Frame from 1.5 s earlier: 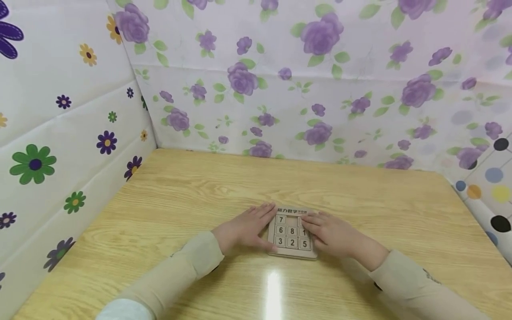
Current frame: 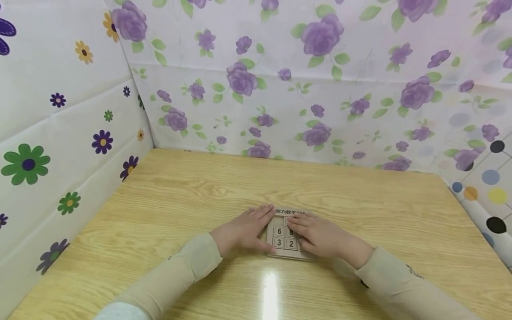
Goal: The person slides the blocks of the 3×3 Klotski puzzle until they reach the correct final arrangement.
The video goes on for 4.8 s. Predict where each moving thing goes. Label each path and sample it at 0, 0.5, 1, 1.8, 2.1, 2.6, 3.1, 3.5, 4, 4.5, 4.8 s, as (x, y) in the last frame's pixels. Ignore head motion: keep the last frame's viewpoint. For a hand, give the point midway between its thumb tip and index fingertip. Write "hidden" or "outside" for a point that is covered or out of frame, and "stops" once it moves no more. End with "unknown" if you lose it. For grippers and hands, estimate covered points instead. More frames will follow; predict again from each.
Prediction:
wooden number 6 tile: (279, 231) (279, 231) (280, 230) (280, 220) stops
wooden number 3 tile: (279, 243) (279, 243) (279, 243) (279, 243) (279, 243) (280, 243) (280, 239) (281, 230) stops
right hand: (289, 228) (288, 228) (281, 235) (282, 226) (282, 231) (283, 248) (283, 249) (282, 241) (286, 247) (290, 251) (286, 252)

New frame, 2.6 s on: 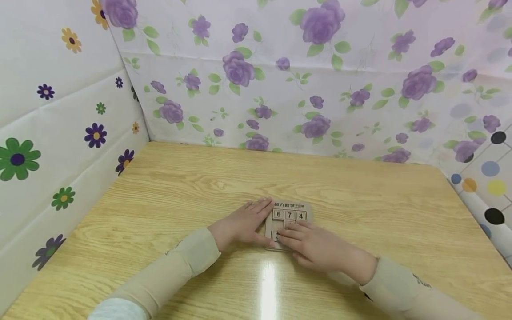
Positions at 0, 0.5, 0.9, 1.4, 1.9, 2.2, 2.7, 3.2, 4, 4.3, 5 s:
wooden number 3 tile: (278, 236) (278, 233) (279, 224) stops
wooden number 5 tile: hidden hidden hidden hidden hidden hidden hidden hidden (301, 237) (293, 237) (291, 237)
right hand: (281, 242) (281, 243) (281, 235) (284, 241) (289, 245) (285, 246) (279, 247) (295, 247) (298, 249) (292, 249) (298, 238)

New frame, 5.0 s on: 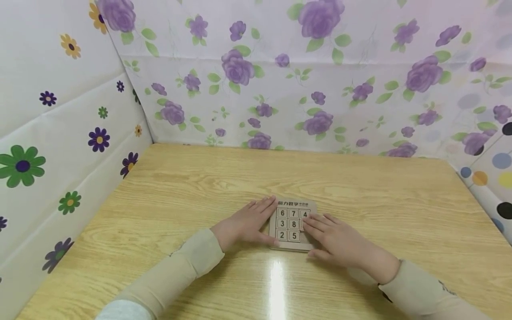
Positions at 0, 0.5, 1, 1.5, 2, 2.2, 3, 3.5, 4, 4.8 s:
wooden number 4 tile: (305, 214) (305, 214) (305, 214) (305, 214) (304, 215) (304, 215) (306, 226) stops
wooden number 7 tile: (294, 213) (294, 213) (294, 213) (294, 213) (294, 213) (294, 213) (294, 213) (294, 213) (294, 213) (305, 214)
wooden number 1 tile: (306, 225) (306, 230) (306, 237) stops
right hand: (301, 237) (302, 242) (303, 251) (302, 241) (301, 228) (301, 230) (302, 240) (296, 225) (291, 226) (302, 227)

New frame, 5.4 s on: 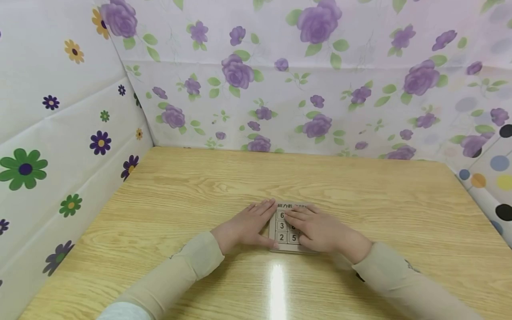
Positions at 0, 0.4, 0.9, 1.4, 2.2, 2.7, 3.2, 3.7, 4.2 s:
wooden number 6 tile: (282, 215) (283, 215) (293, 216) stops
wooden number 3 tile: (282, 226) (282, 226) (282, 226) (282, 226) (282, 217) stops
wooden number 2 tile: (282, 237) (282, 237) (282, 237) (282, 237) (282, 237) (282, 237) (282, 237) (282, 230) (282, 226)
right hand: (288, 222) (287, 223) (298, 224) (292, 227) (284, 224) (285, 225) (287, 247) (286, 239) (287, 236)

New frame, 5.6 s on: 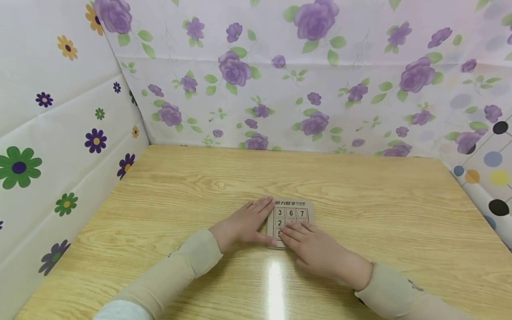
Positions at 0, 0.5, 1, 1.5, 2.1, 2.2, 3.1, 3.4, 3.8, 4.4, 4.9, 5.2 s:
wooden number 4 tile: hidden (303, 224) (303, 224) (303, 224) (302, 224) (302, 224) (303, 236) stops
wooden number 7 tile: (302, 213) (302, 213) (302, 213) (302, 213) (302, 213) (302, 213) (302, 213) (302, 213) (302, 215) (302, 219) (303, 224) (303, 224)
wooden number 1 tile: hidden hidden (303, 235) (292, 234) stops
right hand: (284, 242) (296, 241) (305, 245) (295, 244) (300, 234) (301, 234) (304, 247) (303, 239) (303, 220) (302, 227) (302, 230) (297, 224)

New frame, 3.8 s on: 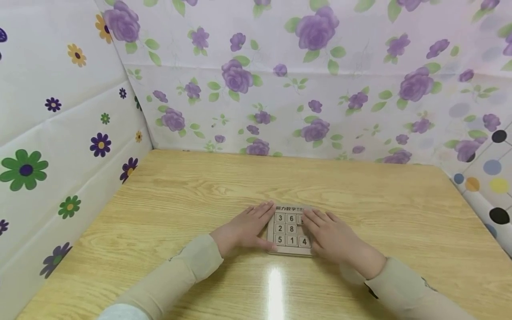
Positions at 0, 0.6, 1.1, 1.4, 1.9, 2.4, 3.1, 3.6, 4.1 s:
wooden number 7 tile: (302, 220) (303, 224) (303, 230) (304, 230) (304, 230) (305, 230) hidden hidden hidden
wooden number 6 tile: (291, 219) (291, 219) (291, 219) (291, 219) (295, 218) (304, 219) hidden hidden hidden
wooden number 3 tile: (280, 218) (280, 218) (280, 218) (280, 218) (280, 218) (280, 218) (283, 218) (288, 218) (294, 218)
right hand: (303, 225) (303, 232) (303, 235) (297, 229) (295, 228) (305, 226) (282, 225) (287, 226) (293, 228)

